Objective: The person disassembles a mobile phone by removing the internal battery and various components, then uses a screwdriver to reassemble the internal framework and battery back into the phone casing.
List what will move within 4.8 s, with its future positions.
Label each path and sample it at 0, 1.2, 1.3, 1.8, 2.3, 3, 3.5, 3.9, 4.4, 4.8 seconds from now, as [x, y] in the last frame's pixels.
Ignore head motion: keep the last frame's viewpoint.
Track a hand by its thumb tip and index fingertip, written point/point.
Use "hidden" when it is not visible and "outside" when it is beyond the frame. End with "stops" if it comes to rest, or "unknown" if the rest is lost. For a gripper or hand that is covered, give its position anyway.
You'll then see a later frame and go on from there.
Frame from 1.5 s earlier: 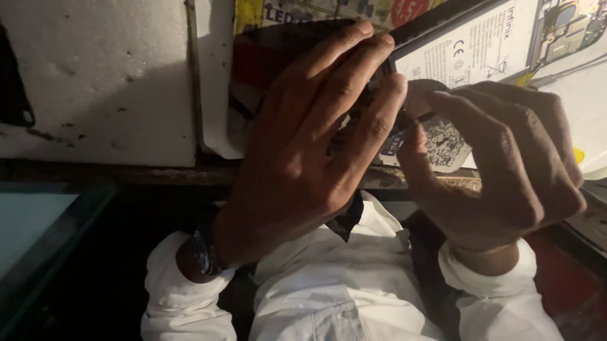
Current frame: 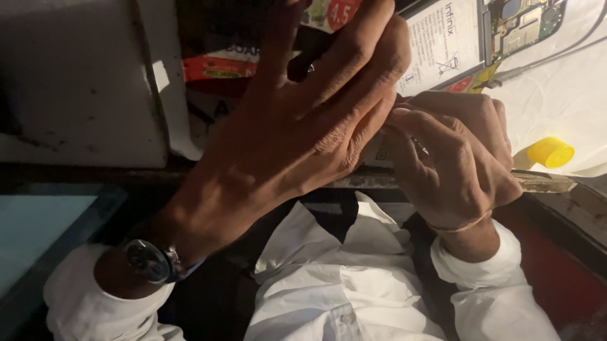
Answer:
opened smartphone with white battery: [446, 43] [436, 55] [438, 61] [441, 50] [450, 50] [433, 65] [437, 68] [430, 58] [444, 53] [446, 52]
left hand: [353, 98]/[339, 81] [356, 119]/[358, 95] [356, 115]/[357, 88] [348, 105]/[381, 71] [330, 90]/[327, 84] [345, 109]/[340, 96] [354, 98]/[318, 89] [364, 119]/[335, 81] [350, 121]/[334, 83] [321, 103]/[337, 68]
right hand: [395, 111]/[410, 109] [409, 114]/[425, 109] [403, 113]/[428, 109] [401, 118]/[440, 101] [396, 120]/[427, 107] [390, 116]/[418, 114] [391, 125]/[421, 116] [376, 123]/[427, 102] [382, 116]/[423, 98] [385, 124]/[405, 99]

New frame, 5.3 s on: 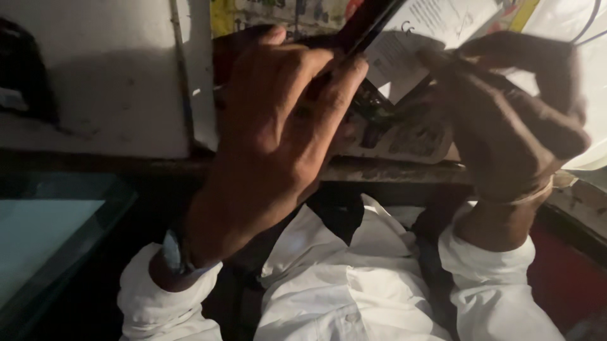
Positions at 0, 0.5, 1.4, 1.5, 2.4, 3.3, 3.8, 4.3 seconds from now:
opened smartphone with white battery: [441, 19] [436, 3] outside outside outside outside [445, 15] [445, 24]
left hand: [337, 98]/[362, 60] [378, 95]/[371, 84] [387, 88]/[365, 84] [394, 88]/[367, 85] [411, 102]/[397, 82] [367, 96]/[354, 95] [362, 102]/[347, 101] [366, 95]/[354, 98]
right hand: [438, 79]/[438, 46] [450, 82]/[468, 55] [424, 78]/[454, 33] [423, 79]/[454, 37] [409, 105]/[425, 73] [415, 128]/[408, 91] [435, 152]/[422, 124] [443, 154]/[421, 131]

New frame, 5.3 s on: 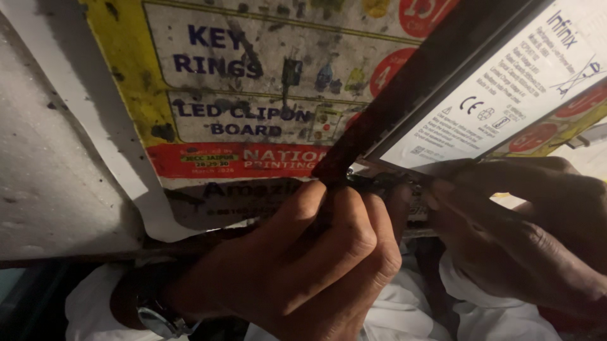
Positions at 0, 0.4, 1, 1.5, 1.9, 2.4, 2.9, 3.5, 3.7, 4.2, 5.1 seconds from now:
opened smartphone with white battery: [526, 68] [519, 67] [512, 70] [516, 61] [519, 82] [523, 68] [523, 59] [526, 52] [548, 52] [527, 96] [406, 236]
left hand: [379, 223]/[356, 210] [378, 227]/[355, 211] [386, 221]/[365, 201] [370, 213]/[345, 204] [377, 243]/[354, 210] [386, 252]/[384, 215] [389, 229]/[407, 204] [384, 238]/[390, 205] [379, 226]/[390, 205] [350, 253]/[393, 242] [346, 236]/[437, 217]
right hand: [439, 211]/[459, 183] [436, 202]/[444, 171] [427, 199]/[438, 177] [441, 189]/[450, 172] [432, 189]/[457, 190] [433, 177]/[454, 177] [446, 193]/[478, 201] [454, 176]/[491, 182] [486, 167]/[535, 160] [485, 195]/outside [469, 215]/outside

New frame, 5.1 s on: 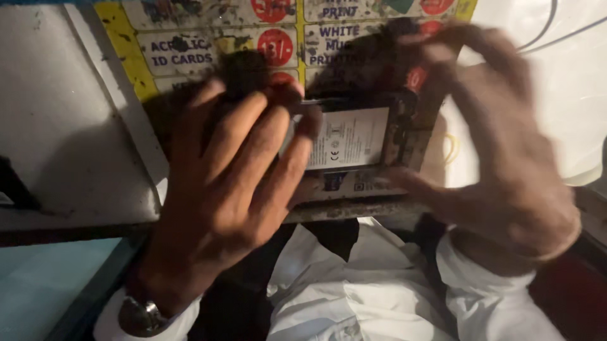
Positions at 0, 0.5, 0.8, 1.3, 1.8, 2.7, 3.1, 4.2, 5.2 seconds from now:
opened smartphone with white battery: [318, 138] [318, 125] [318, 120] [317, 118] [308, 116] [298, 117] [298, 115] [303, 159] [305, 161]
left hand: [295, 150]/[314, 112] [324, 131]/[337, 85] [321, 122]/[340, 84] [320, 115]/[354, 78] [303, 114]/[360, 76] [294, 105]/[357, 74] [301, 115]/[348, 73] [311, 202]/[323, 124] [319, 186]/[354, 132]
right hand: [389, 156]/[417, 59] [399, 143]/[398, 132] [368, 147]/[381, 116] [361, 148]/[389, 105] [359, 145]/[393, 116] [360, 141]/[378, 109] [357, 135]/[386, 101] [402, 150]/[405, 132] [389, 119]/[393, 98]

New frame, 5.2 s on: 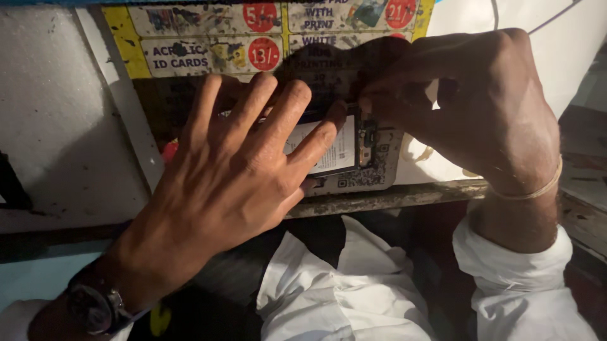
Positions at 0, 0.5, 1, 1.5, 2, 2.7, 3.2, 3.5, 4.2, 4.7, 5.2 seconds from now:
opened smartphone with white battery: [299, 147] [300, 148] [300, 145] [300, 143] [291, 145] [291, 144] [294, 144] [295, 127] [297, 102] [288, 91] [291, 130]
left hand: [313, 174]/[344, 115] [293, 147]/[321, 135] [290, 165]/[311, 135] [292, 162]/[324, 122] [300, 151]/[310, 114] [303, 200]/[334, 123] [299, 203]/[337, 128] [302, 185]/[353, 96] [302, 157]/[336, 97] [301, 146]/[333, 92] [314, 187]/[316, 125]
right hand: [376, 103]/[378, 81] [374, 103]/[366, 77] [370, 112]/[366, 88] [367, 114]/[354, 83] [381, 125]/[382, 102] [348, 187]/[349, 157] [355, 178]/[351, 152] [366, 169]/[366, 131] [340, 181]/[332, 169] [339, 188]/[330, 171] [396, 185]/[403, 190]

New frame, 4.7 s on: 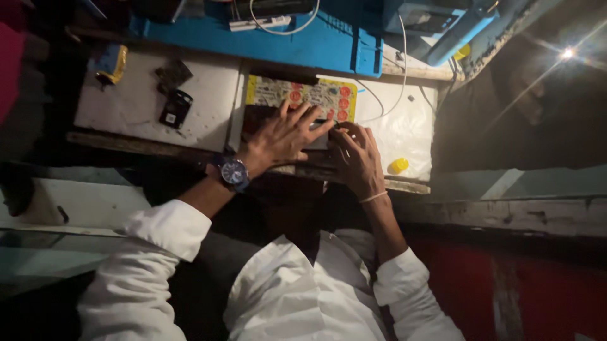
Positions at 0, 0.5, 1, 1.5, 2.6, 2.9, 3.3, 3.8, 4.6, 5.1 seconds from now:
black plastic motherboard cover with white sticker: [175, 109] [175, 109] [175, 109] [175, 109] [211, 130] [235, 149] [283, 190] [289, 177] [268, 136] [271, 139]
left hand: [308, 158]/[333, 120] [317, 164]/[326, 122] [309, 161]/[295, 134] [162, 117]/[141, 111] [200, 131]/[197, 131] [220, 143]/[223, 137] [279, 183]/[278, 159] [279, 186]/[286, 192] [243, 168]/[241, 157] [268, 159]/[259, 124]
right hand: [334, 148]/[332, 132] [360, 138]/[362, 135] [358, 140]/[358, 140] [356, 142]/[356, 143] [348, 143]/[350, 139] [351, 141]/[354, 139] [307, 185]/[307, 174] [304, 176]/[303, 161] [277, 157]/[270, 122] [312, 160]/[311, 149]

